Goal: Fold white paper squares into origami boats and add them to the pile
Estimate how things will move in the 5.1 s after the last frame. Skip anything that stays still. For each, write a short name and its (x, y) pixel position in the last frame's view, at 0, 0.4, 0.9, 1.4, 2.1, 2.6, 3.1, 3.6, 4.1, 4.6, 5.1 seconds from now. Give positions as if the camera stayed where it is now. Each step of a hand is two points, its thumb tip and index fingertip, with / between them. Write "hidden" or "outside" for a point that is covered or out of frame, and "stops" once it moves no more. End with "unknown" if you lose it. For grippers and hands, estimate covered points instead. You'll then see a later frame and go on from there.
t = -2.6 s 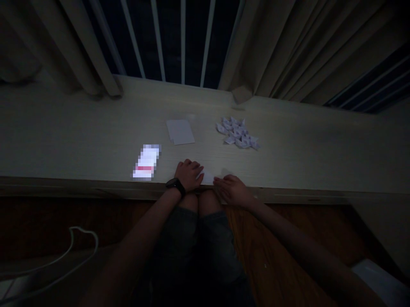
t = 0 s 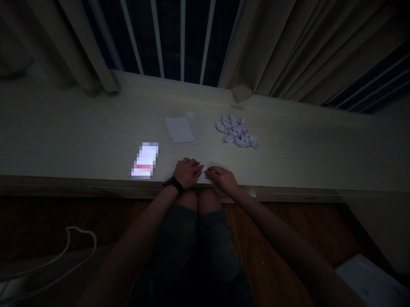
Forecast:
left hand: (202, 172)/(205, 167) (203, 173)/(204, 167) (203, 174)/(205, 167) (203, 173)/(204, 167) (204, 178)/(206, 175) stops
right hand: (209, 178)/(204, 173) (208, 178)/(204, 174) (207, 170)/(207, 174) (213, 176)/(216, 179) (211, 173)/(214, 177) unknown

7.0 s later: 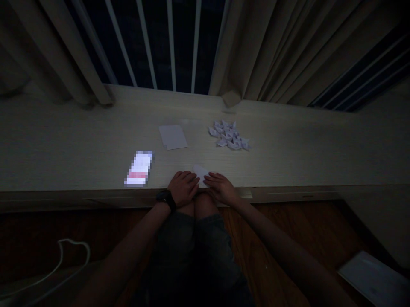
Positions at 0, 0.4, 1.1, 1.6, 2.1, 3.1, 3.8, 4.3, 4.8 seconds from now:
left hand: (199, 186)/(202, 180) (196, 187)/(202, 181) (198, 188)/(203, 183) (199, 189)/(205, 182) (201, 189)/(206, 182) (176, 171)/(172, 161) (198, 181)/(202, 178) (201, 183)/(206, 178) (201, 185)/(206, 178)
right hand: (210, 189)/(203, 182) (208, 179)/(207, 178) (205, 174)/(205, 173) (206, 173)/(206, 173) (206, 173)/(205, 173) (207, 175)/(199, 172) (206, 174)/(203, 168) (207, 173)/(206, 170) (207, 173)/(207, 170)

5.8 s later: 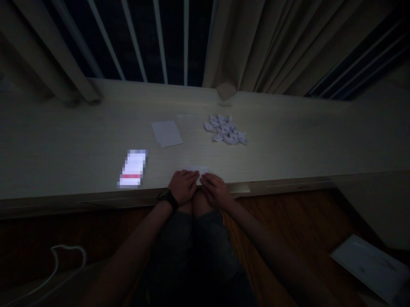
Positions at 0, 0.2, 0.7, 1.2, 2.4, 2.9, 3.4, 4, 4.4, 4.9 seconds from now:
left hand: (196, 183)/(202, 176) (196, 183)/(202, 176) (195, 187)/(200, 180) (194, 189)/(200, 180) (196, 194)/(202, 181) (196, 193)/(202, 181) (196, 192)/(202, 181) (202, 185)/(204, 177) (198, 178)/(201, 175) (197, 179)/(202, 174)
right hand: (205, 189)/(199, 180) (206, 190)/(198, 180) (208, 193)/(199, 180) (206, 194)/(198, 180) (207, 183)/(204, 175) (204, 180)/(205, 177) (211, 173)/(210, 172) (203, 164)/(204, 168) (204, 172)/(207, 176) (205, 172)/(207, 175)

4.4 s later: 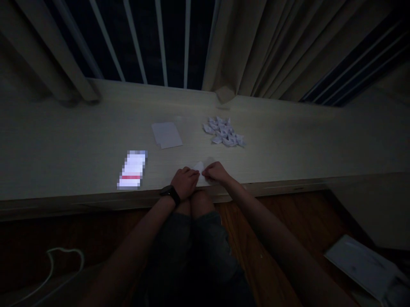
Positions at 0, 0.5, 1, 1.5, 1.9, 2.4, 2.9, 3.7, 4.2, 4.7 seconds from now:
left hand: (198, 179)/(201, 176) (197, 180)/(202, 175) (197, 180)/(201, 175) (197, 180)/(201, 175) (198, 180)/(200, 177) (197, 177)/(196, 169) (198, 178)/(196, 171) (197, 177)/(195, 174) (197, 178)/(197, 176) (193, 179)/(198, 176)
right hand: (204, 173)/(206, 177) (205, 173)/(206, 177) (204, 168)/(206, 171) (206, 180)/(207, 184) (202, 176)/(198, 167) (201, 177)/(200, 169) (201, 176)/(202, 168) (201, 177)/(201, 174) stops

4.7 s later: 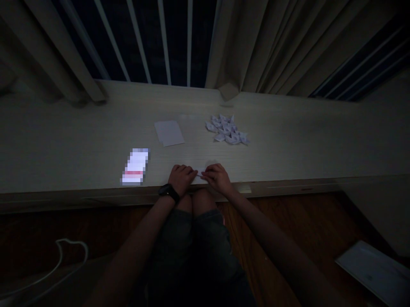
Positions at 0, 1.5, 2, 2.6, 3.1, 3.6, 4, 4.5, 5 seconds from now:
left hand: (194, 177)/(200, 174) (200, 185)/(202, 174) (197, 175)/(200, 169) stops
right hand: (203, 177)/(201, 175) (208, 189)/(202, 181) (206, 174)/(203, 177) (200, 174)/(203, 178) (196, 163)/(198, 167) (196, 160)/(196, 163) (196, 162)/(198, 166) (205, 180)/(204, 183) (202, 176)/(202, 179)

